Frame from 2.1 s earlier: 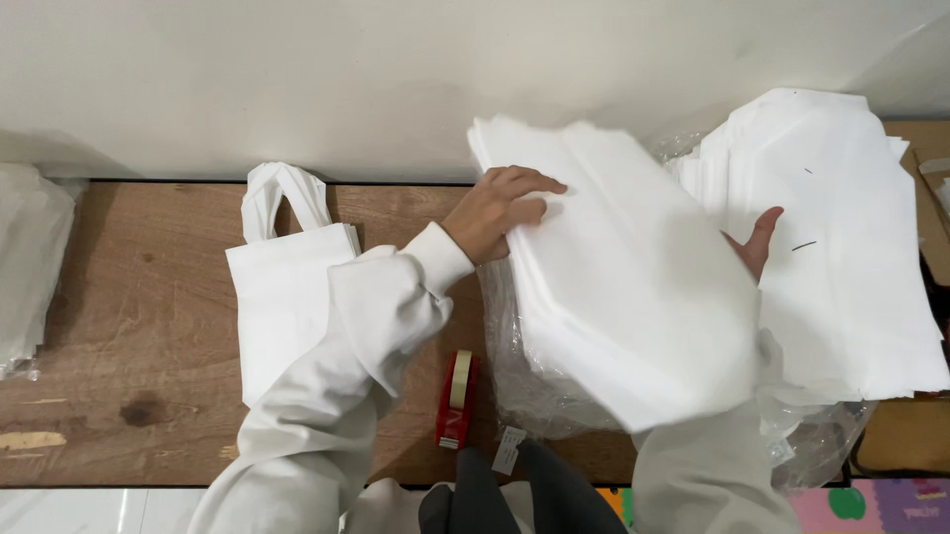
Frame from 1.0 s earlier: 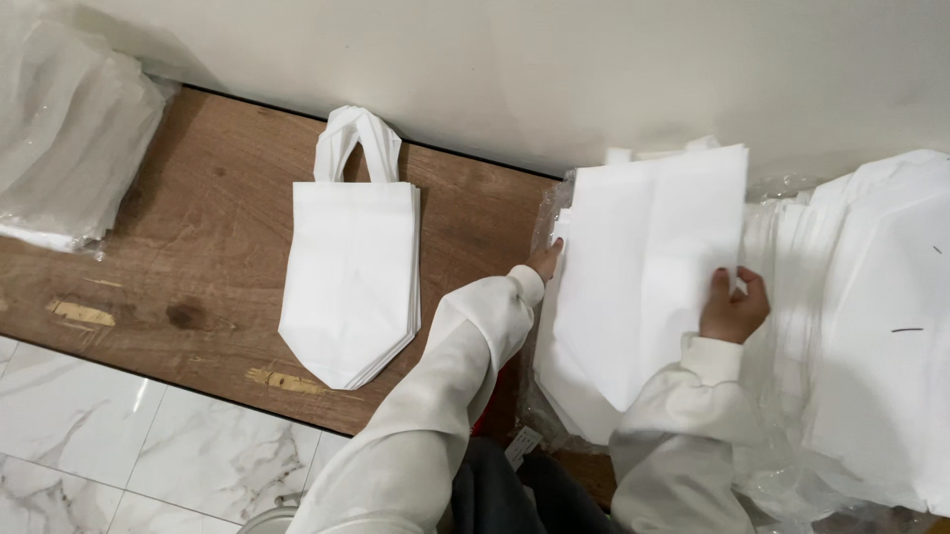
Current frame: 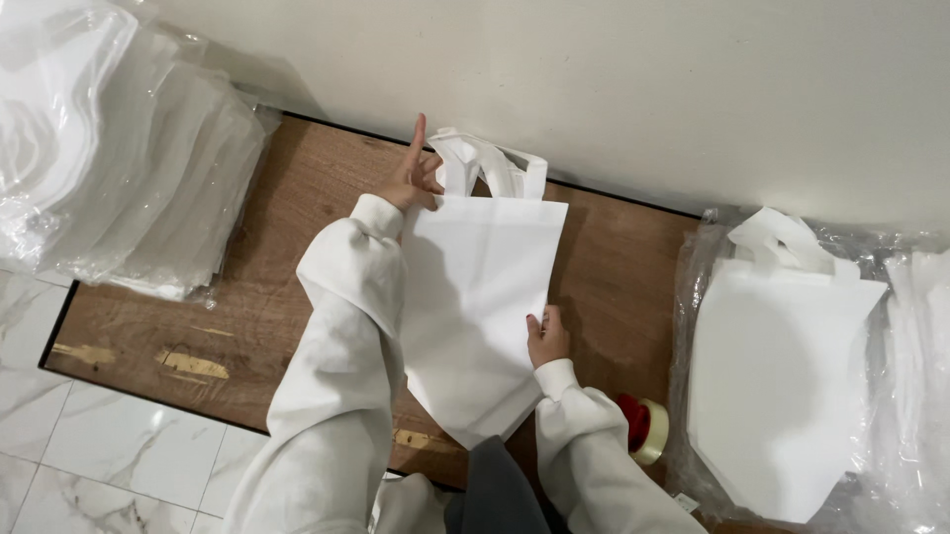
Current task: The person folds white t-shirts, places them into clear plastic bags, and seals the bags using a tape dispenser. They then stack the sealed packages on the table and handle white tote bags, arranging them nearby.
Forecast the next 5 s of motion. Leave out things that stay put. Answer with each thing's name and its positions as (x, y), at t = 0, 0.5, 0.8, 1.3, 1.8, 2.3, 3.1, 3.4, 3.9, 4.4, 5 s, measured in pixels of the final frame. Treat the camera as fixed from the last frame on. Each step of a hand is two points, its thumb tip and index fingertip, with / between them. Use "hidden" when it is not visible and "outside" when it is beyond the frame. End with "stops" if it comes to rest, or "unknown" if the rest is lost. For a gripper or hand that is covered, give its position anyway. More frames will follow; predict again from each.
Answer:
white tote bag: (478, 304) (481, 323) (477, 323) (452, 307) (452, 307) (452, 307) (452, 307) (452, 307) hidden hidden hidden
white tote bag: (779, 378) (779, 378) (779, 378) (779, 378) (755, 367) (779, 386) (763, 362) (501, 321) (460, 317) (470, 315) (494, 327)
left hand: (432, 206)/(421, 117) (438, 211)/(448, 158) (439, 210)/(448, 175) (601, 259)/(598, 239) (698, 309)/(674, 281) (720, 307)/(704, 299) (704, 199)/(699, 196) (468, 185)/(485, 84) (471, 262)/(487, 224) (478, 278)/(497, 240) (735, 315)/(715, 270)
right hand: (532, 318)/(540, 315) (529, 330)/(543, 333) (524, 327)/(539, 314) (759, 345)/(785, 338) (815, 407)/(824, 411) (811, 403)/(842, 399) (838, 368)/(861, 345) (563, 315)/(572, 305) (457, 335)/(477, 295) (451, 341)/(468, 306) (816, 351)/(841, 345)

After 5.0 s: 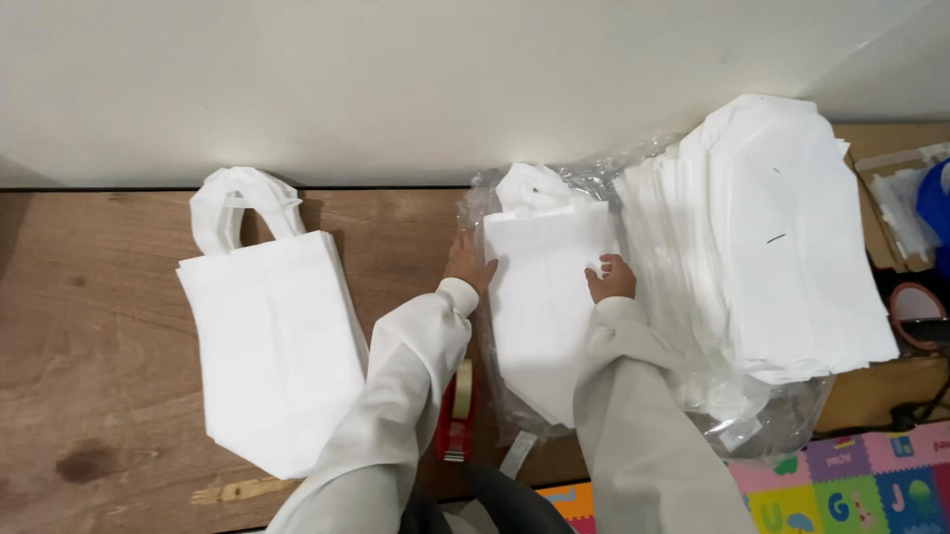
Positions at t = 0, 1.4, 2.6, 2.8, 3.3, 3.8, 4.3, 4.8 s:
white tote bag: (549, 304) (371, 326) (277, 350) (277, 348) (266, 353) stops
white tote bag: hidden (559, 303) (559, 303) (559, 303) (550, 307) (562, 304) (542, 287) (296, 321)
left hand: (495, 260)/(472, 228) (254, 165)/(198, 79) (266, 292)/(286, 255) (275, 299)/(277, 251) (497, 246)/(472, 218) (526, 223)/(503, 242) (445, 168)/(469, 192) (169, 206)/(128, 107)
right hand: (586, 272)/(602, 260) (445, 280)/(451, 274) (319, 343)/(324, 324) (356, 317)/(360, 299) (583, 291)/(612, 283) (608, 288)/(621, 278) (599, 256)/(603, 228) (370, 291)/(375, 275)

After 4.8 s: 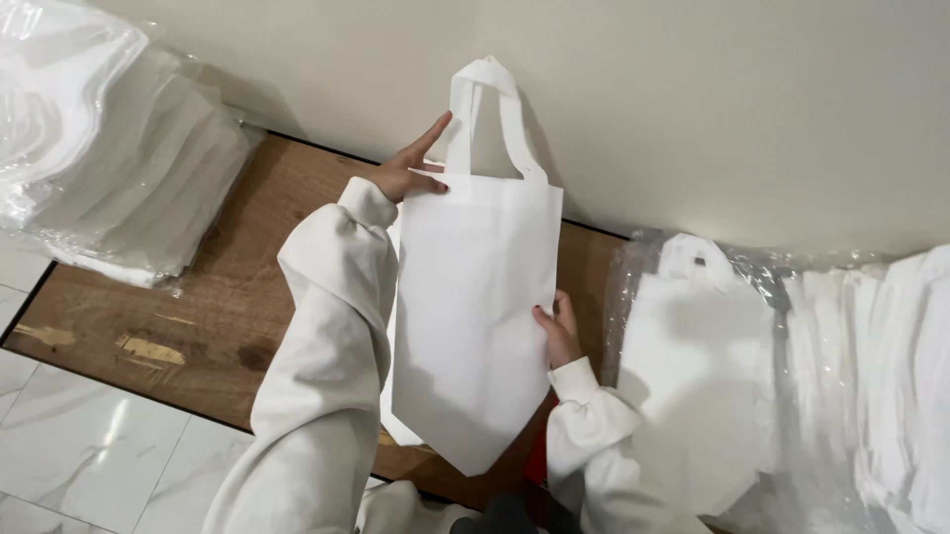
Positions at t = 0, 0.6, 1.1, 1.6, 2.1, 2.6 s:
white tote bag: (475, 309) (430, 331) (430, 332) (407, 325) stops
white tote bag: (695, 383) (695, 383) (695, 383) (695, 383) (688, 391) (720, 381)
left hand: (440, 189)/(442, 108) (435, 267)/(447, 234) (437, 274)/(448, 239) (524, 253)/(515, 225) (666, 313)/(640, 281) (705, 269)/(700, 266)
right hand: (539, 306)/(546, 293) (463, 329)/(485, 318) (402, 356)/(440, 308) (637, 335)/(657, 326) (719, 404)/(758, 406) (787, 393)/(802, 387)

